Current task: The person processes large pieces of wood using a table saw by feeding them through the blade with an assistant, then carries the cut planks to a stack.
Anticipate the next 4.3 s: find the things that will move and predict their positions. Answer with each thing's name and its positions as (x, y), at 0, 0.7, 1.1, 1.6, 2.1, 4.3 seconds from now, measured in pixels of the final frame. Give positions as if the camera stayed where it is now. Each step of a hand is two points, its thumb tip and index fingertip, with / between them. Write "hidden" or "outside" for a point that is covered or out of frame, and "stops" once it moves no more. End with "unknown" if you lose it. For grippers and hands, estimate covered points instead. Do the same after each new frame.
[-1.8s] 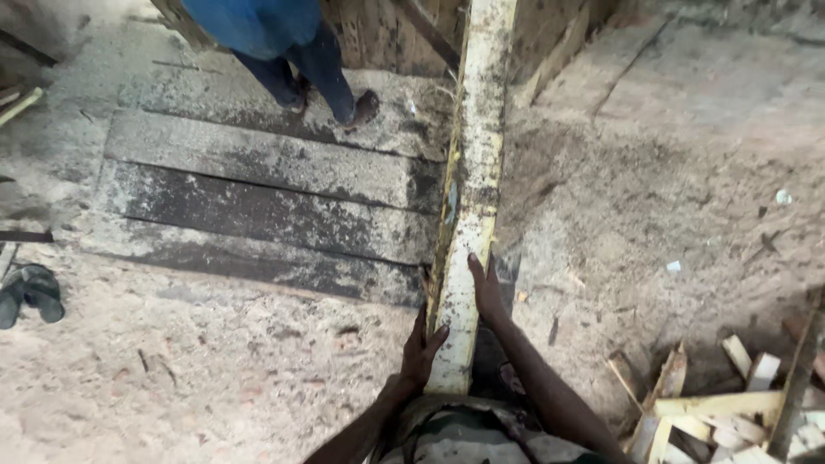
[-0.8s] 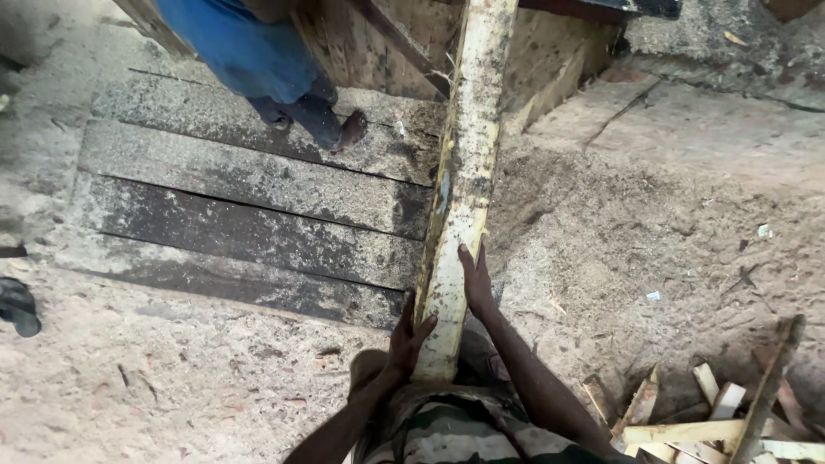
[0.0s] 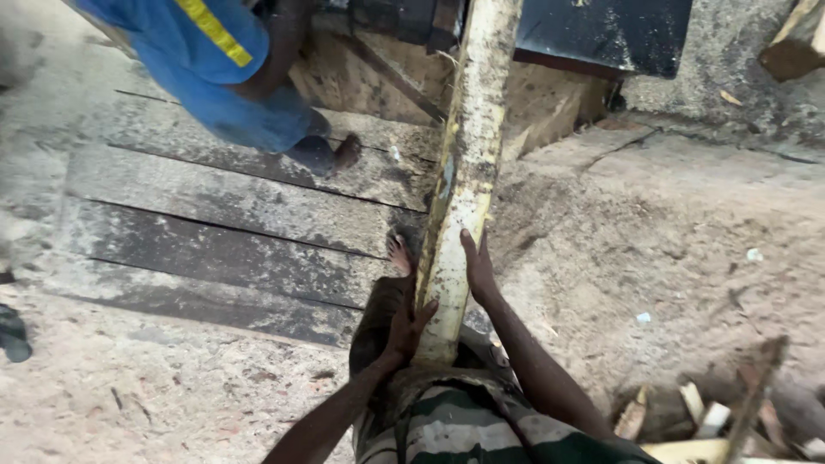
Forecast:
long pale wooden beam: (467, 178) (483, 88) (489, 44) outside outside hidden
left hand: (434, 303)/(418, 272) (451, 203)/(427, 184) (461, 155)/(435, 134) (469, 85)/(447, 80) (485, 27)/(454, 10) (375, 154)/(369, 164)
right hand: (466, 234)/(470, 223) (483, 131)/(487, 131) (493, 77)/(493, 79) (501, 17)/(501, 27) outside outside

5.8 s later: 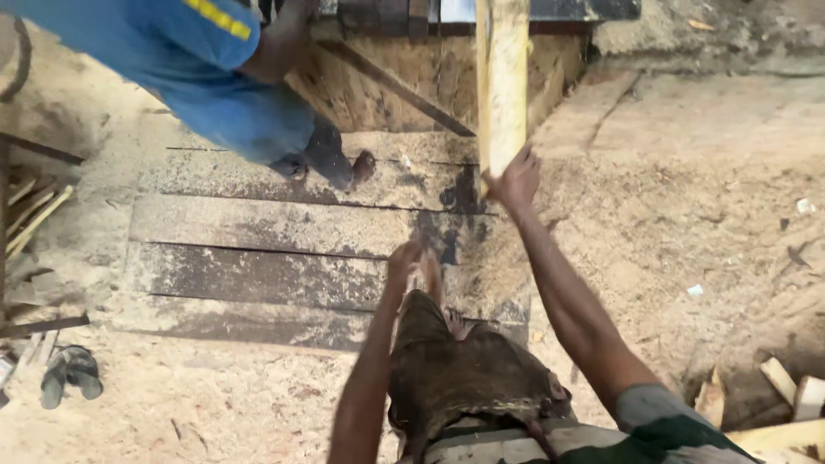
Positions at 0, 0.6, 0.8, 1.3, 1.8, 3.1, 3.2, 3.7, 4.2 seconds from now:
long pale wooden beam: (504, 90) (447, 376) (432, 421) (426, 346) (439, 225) outside outside outside outside
left hand: (414, 241)/(420, 240) outside/(441, 458) outside (427, 460)/(432, 453) (432, 398)/(432, 377) (435, 164)/(435, 174) (437, 143)/(437, 156) (435, 14)/outside outside
right hand: (486, 169)/(531, 141) (456, 359)/(470, 332) (454, 386)/(461, 356) (455, 302)/(458, 281) (459, 225)/(474, 211) (421, 63)/(474, 34) (420, 39)/(474, 6) outside outside

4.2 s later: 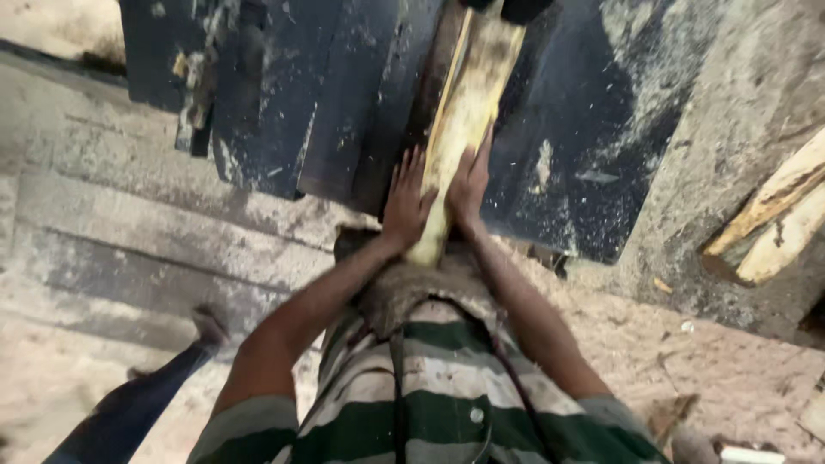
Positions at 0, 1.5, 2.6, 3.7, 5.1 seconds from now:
long pale wooden beam: (464, 122) hidden (513, 268) outside (363, 443)
left hand: (436, 190)/(420, 155) (356, 384)/(351, 373) (303, 444)/(304, 433) outside outside
right hand: (471, 150)/(491, 127) (593, 17)/(587, 0) (479, 379)/(490, 359) outside (378, 437)/(381, 402)

